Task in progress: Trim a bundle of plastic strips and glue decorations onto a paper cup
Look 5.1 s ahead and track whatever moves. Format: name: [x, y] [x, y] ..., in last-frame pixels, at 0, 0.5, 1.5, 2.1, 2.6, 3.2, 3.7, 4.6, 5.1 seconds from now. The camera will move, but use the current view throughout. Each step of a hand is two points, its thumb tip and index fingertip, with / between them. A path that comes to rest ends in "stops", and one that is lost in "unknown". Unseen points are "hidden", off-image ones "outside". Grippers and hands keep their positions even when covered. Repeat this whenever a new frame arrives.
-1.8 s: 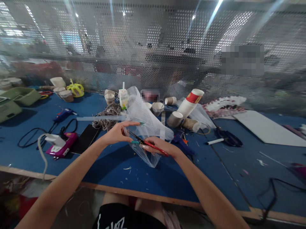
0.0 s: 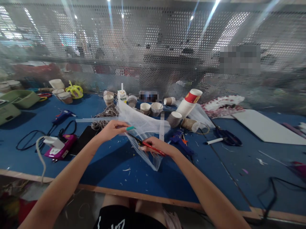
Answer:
red and yellow handled scissors: [144, 144] [147, 144] [146, 138] [146, 139] [144, 141] [144, 140] [147, 135] stops
bundle of white translucent mesh: [144, 127] [145, 127] [142, 123] [140, 124] stops
left hand: [129, 129]/[132, 129] [131, 134]/[133, 132] [134, 135]/[135, 128] [134, 142]/[137, 119] [134, 142]/[138, 120] [134, 142]/[138, 120] [128, 128]/[132, 116] [130, 137]/[134, 121] [131, 140]/[135, 120]
right hand: [139, 148]/[146, 151] [142, 149]/[149, 149] [142, 144]/[151, 144] [141, 145]/[150, 146] [140, 147]/[145, 146] [140, 146]/[149, 146] [142, 139]/[150, 142] [142, 141]/[148, 145] [141, 142]/[148, 144]

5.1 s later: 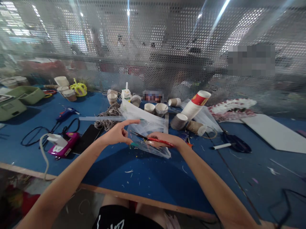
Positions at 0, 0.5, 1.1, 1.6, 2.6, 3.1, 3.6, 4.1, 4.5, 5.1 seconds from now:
red and yellow handled scissors: [150, 139] [148, 141] [147, 141] [147, 141] [146, 143] [145, 143] [146, 142] [146, 142] [143, 144] [154, 128]
left hand: [134, 141]/[139, 121] [135, 142]/[141, 121] [134, 144]/[141, 122] [134, 146]/[142, 123] [135, 149]/[143, 125] [135, 149]/[143, 126] [134, 146]/[142, 126] [133, 148]/[143, 127] [132, 151]/[144, 130] [128, 137]/[133, 119]
right hand: [145, 144]/[152, 147] [143, 146]/[149, 147] [144, 147]/[152, 148] [143, 147]/[152, 148] [142, 149]/[149, 149] [142, 150]/[149, 149] [146, 148]/[149, 149] [143, 150]/[151, 148] [140, 151]/[148, 150] [145, 131]/[149, 134]

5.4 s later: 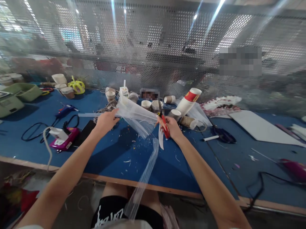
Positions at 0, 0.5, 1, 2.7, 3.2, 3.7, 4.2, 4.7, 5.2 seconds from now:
red and yellow handled scissors: [163, 121] [174, 122] [168, 127] [160, 129] [159, 129] [157, 127] [156, 126] stops
bundle of white translucent mesh: [138, 116] [138, 116] [138, 116] [120, 111] [119, 115] [114, 114] stops
narrow white mesh strip: [146, 177] [146, 177] [162, 150] [145, 123] [146, 122] [145, 120] [140, 112] [139, 111] [142, 120]
left hand: [119, 117]/[119, 109] [154, 206]/[170, 174] [150, 150]/[155, 150] [111, 102]/[116, 97] [116, 110]/[119, 101] [142, 110]/[141, 111] [134, 100]/[133, 99] [130, 97]/[129, 97] [136, 106]/[135, 106]
right hand: [155, 117]/[157, 124] [172, 115]/[166, 122] [162, 118]/[161, 125] [148, 132]/[155, 133] [148, 130]/[155, 132] unknown

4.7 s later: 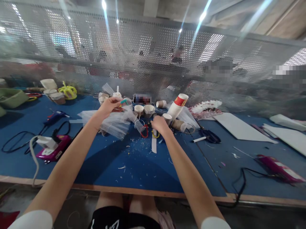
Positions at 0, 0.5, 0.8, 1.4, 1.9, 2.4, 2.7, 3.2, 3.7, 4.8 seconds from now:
narrow white mesh strip: [131, 116] [135, 124] [142, 132] [144, 134] [152, 131] [154, 134] [157, 132] [158, 131] [157, 139] [157, 146]
gray-brown wrapped paper cup: [166, 119] [164, 121] [163, 122] [158, 121] [146, 127] [143, 125] [140, 127] [140, 137] [132, 139] [133, 134]
left hand: [123, 102]/[122, 102] [129, 111]/[128, 111] [139, 122]/[139, 122] [141, 124]/[140, 123] [139, 121]/[136, 124] [138, 133]/[145, 119] [134, 135]/[142, 123] [135, 146]/[148, 133] [140, 130]/[138, 131] [135, 138]/[134, 122]
right hand: [150, 121]/[150, 123] [158, 114]/[164, 104] [161, 119]/[165, 113] [156, 116]/[163, 107] [143, 125]/[148, 113] [142, 122]/[146, 115] [145, 116]/[147, 117] [144, 121]/[146, 125] [147, 130]/[146, 128] [147, 130]/[150, 132]

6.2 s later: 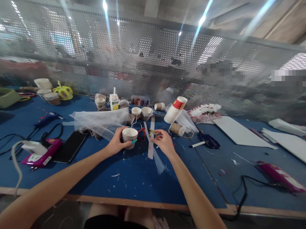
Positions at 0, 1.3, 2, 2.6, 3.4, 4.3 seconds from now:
narrow white mesh strip: [154, 149] [150, 156] stops
blue hot glue gun: hidden [167, 138] [153, 138] [149, 141] stops
right hand: [150, 137]/[154, 131] [165, 144]/[166, 142] [144, 144]/[146, 144] [143, 144]/[146, 147] [146, 146]/[151, 149] [148, 148]/[152, 150]

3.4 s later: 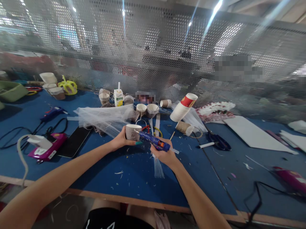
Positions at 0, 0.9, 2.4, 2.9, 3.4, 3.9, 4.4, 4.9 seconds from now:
narrow white mesh strip: [156, 160] [156, 160] [156, 160] [156, 160] [156, 160] [156, 160] [156, 160] [159, 151]
blue hot glue gun: [155, 141] [154, 141] [154, 138] [156, 139] [155, 139] [170, 133] [172, 142] [172, 142]
left hand: [137, 142]/[133, 127] [137, 142]/[133, 127] [137, 143]/[135, 129] [136, 142]/[135, 129] [136, 143]/[135, 129] [137, 142]/[134, 128] [137, 141]/[134, 127] [137, 142]/[130, 120]
right hand: [151, 145]/[157, 148] [153, 148]/[158, 150] [148, 142]/[150, 146] [152, 142]/[152, 144] [150, 141]/[150, 142] [160, 137]/[171, 135] [166, 125]/[167, 126] [154, 124]/[156, 126]

